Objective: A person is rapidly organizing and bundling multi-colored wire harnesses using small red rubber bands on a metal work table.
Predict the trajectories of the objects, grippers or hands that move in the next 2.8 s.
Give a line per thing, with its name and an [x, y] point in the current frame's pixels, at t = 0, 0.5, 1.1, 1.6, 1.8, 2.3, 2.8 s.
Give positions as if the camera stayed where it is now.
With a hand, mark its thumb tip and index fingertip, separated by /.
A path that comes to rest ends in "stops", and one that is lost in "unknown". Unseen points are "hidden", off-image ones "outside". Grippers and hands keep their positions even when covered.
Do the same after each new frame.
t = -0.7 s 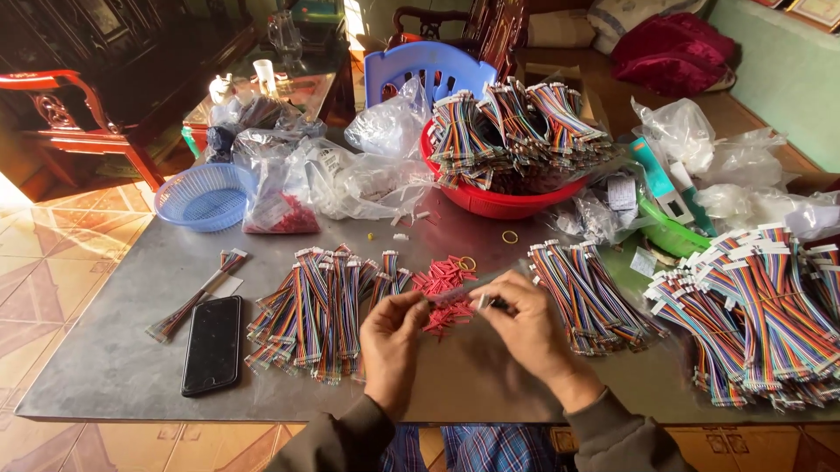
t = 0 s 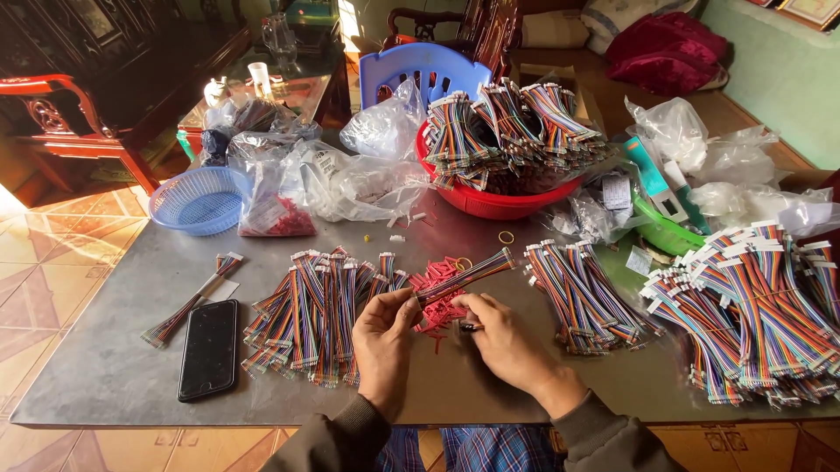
multi-colored wire harness: [462, 278] [478, 286] [494, 310] [477, 318] [478, 315] [484, 306] [482, 302]
small black lighter: [470, 325] [487, 308] [472, 320] [464, 327] [461, 321] [464, 324] hidden
left hand: [412, 302]/[413, 293] [428, 309]/[428, 303] [446, 318]/[445, 309] [441, 314]/[442, 307] [441, 315]/[441, 306] [451, 321]/[447, 315] [457, 326]/[455, 323]
right hand: [478, 331]/[454, 307] [461, 312]/[453, 303] [457, 331]/[445, 314] [448, 329]/[439, 305] [450, 331]/[438, 297] [464, 328]/[481, 343] [471, 330]/[481, 343]

